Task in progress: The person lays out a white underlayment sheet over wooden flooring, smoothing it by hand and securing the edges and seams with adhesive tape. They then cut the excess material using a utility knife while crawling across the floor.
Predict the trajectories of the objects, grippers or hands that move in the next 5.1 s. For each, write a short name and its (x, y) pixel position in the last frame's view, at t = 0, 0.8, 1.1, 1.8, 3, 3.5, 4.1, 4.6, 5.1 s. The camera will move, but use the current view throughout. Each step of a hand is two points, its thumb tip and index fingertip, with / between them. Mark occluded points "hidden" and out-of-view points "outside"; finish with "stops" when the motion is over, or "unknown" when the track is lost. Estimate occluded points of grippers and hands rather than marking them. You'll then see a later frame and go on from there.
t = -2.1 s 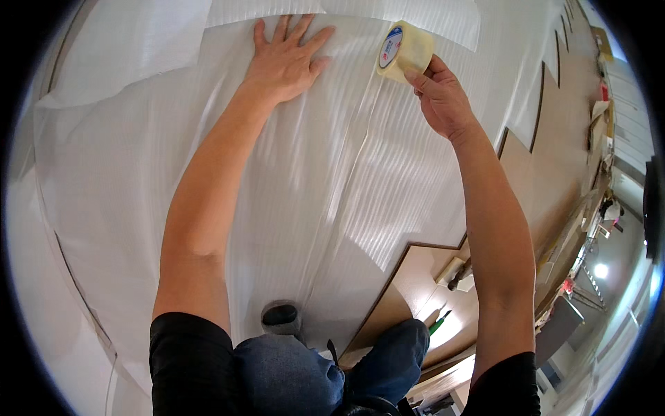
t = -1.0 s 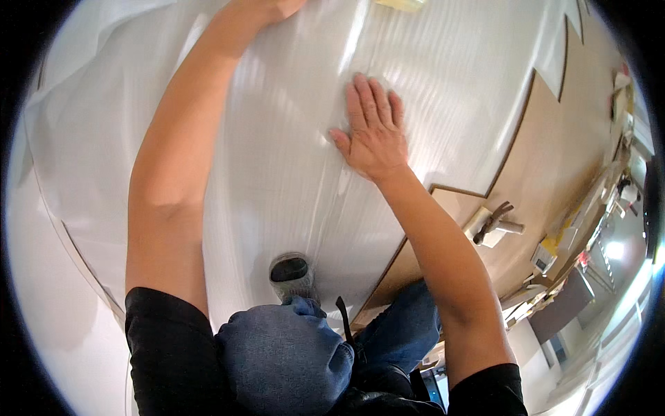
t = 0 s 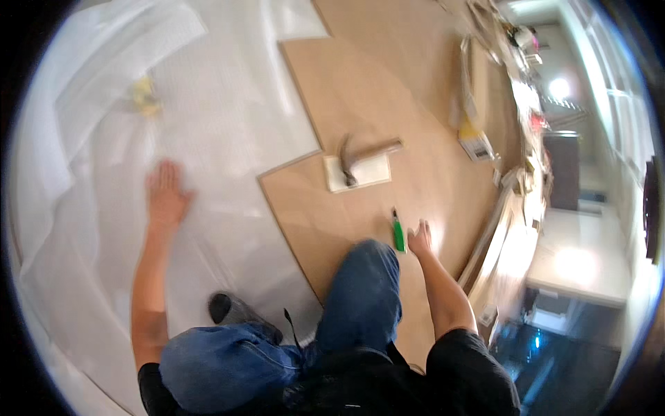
green utility knife: (398, 232) (457, 143) (408, 107) (358, 103) stops
white foam underlayment sheet: (93, 146) (93, 146) (93, 146) (93, 146) hidden (90, 78) (82, 67) (99, 78) (86, 98)
left hand: (190, 192)/(175, 165) (191, 144)/(176, 117) (172, 149)/(168, 128) (62, 182)/(63, 188) unknown
right hand: (408, 230)/(423, 219) (458, 163)/(463, 151) (411, 122)/(414, 111) (325, 68)/(328, 56) unknown

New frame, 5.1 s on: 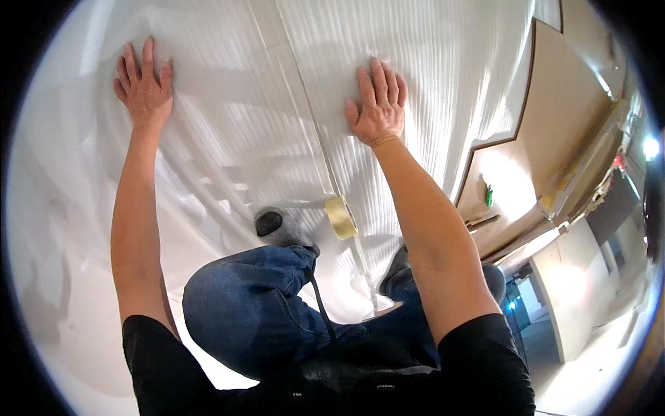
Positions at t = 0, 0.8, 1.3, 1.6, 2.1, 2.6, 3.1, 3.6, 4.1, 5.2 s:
roll of clear packing tape: (341, 217) (341, 217) (339, 212) (345, 217) (329, 115) outside outside outside outside outside
white foam underlayment sheet: (187, 156) (156, 131) (176, 118) (158, 115) stops
left hand: (170, 61)/(153, 38) (167, 52)/(147, 27) outside outside outside outside outside outside outside (316, 84)/(318, 38)
right hand: (349, 102)/(361, 69) (345, 97)/(354, 70) (333, 217)/(355, 200) (341, 211)/(341, 213) (345, 112)/(341, 103) unknown

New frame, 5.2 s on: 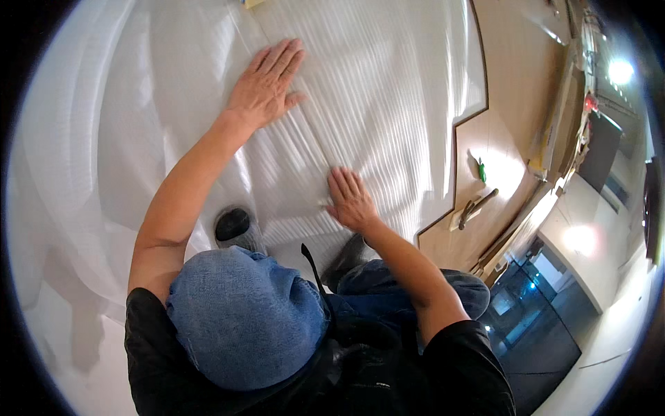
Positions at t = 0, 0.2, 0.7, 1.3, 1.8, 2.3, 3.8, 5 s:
green utility knife: (480, 168) (480, 168) (475, 171) (469, 173) (463, 36) hidden outside outside
left hand: (304, 94)/(299, 53) (291, 76)/(284, 37) (219, 111)/(215, 75) (179, 337)/(170, 324) (64, 165)/(101, 164) unknown
right hand: (325, 208)/(331, 175) (344, 248)/(348, 218) (474, 163)/(476, 155) (464, 174)/(469, 171) (448, 42)/(456, 29) outside outside outside

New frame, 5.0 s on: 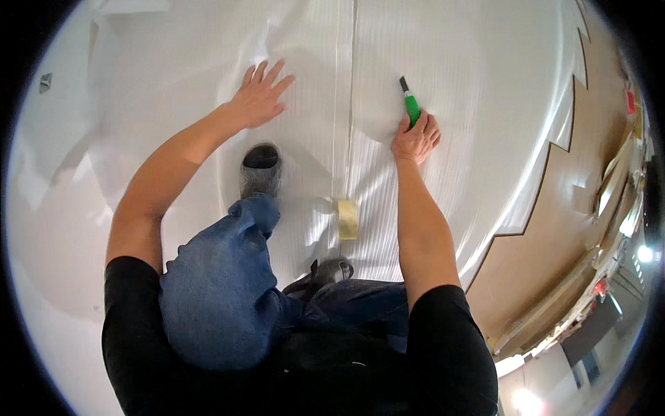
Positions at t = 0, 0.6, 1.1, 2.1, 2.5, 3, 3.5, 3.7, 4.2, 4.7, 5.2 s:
roll of clear packing tape: (347, 219) (347, 219) (348, 223) (361, 47) outside outside outside outside (364, 10) hidden hidden
green utility knife: (410, 104) (450, 129) stops
white foam underlayment sheet: (218, 146) (262, 63) stops
left hand: (283, 104)/(291, 76) (338, 33)/(341, 11) (340, 16)/outside (339, 20)/outside (341, 20)/outside (338, 20)/outside (338, 17)/outside (338, 18)/outside (340, 17)/outside (339, 16)/outside (350, 58)/(358, 34)
right hand: (407, 117)/(423, 111) (411, 162)/(436, 155) (359, 213)/(363, 221) (377, 66)/(367, 74) outside outside outside outside (369, 21)/(369, 13) (342, 73)/(352, 49) (330, 116)/(347, 88)

